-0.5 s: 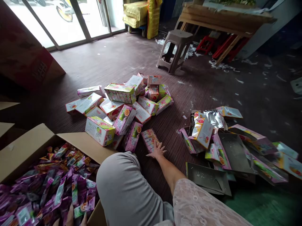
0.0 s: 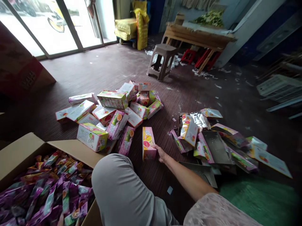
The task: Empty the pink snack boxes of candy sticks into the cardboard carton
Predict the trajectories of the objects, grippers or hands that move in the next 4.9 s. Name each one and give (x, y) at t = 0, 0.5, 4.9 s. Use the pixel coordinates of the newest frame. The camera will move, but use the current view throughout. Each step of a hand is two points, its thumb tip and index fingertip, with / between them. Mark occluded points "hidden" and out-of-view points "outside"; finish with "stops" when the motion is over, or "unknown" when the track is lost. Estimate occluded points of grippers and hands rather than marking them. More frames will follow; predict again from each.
pink grapefruit snack box: (149, 143) hidden outside

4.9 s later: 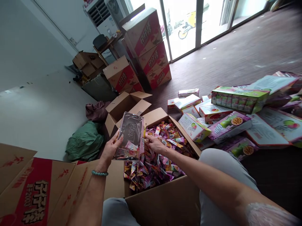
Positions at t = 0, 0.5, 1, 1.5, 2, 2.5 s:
pink grapefruit snack box: (131, 136) (145, 145) (138, 142) (120, 147) (143, 153) (135, 146)
left hand: (123, 136)/(121, 130) (132, 147)/(133, 138) (129, 149)/(125, 138) (110, 155)/(110, 146) (131, 156)/(132, 143) (124, 153)/(123, 140)
right hand: (144, 142)/(141, 140) (138, 162)/(135, 154) unknown

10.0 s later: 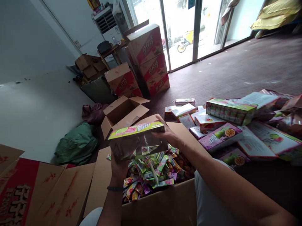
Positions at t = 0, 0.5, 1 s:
lime-green and pink snack box: (137, 139) (145, 129) (147, 124)
left hand: (111, 149)/(118, 142) (106, 146)/(109, 144) (137, 152)/(131, 151)
right hand: (152, 135)/(153, 118) (160, 123)/(164, 115) (161, 120)/(160, 120)

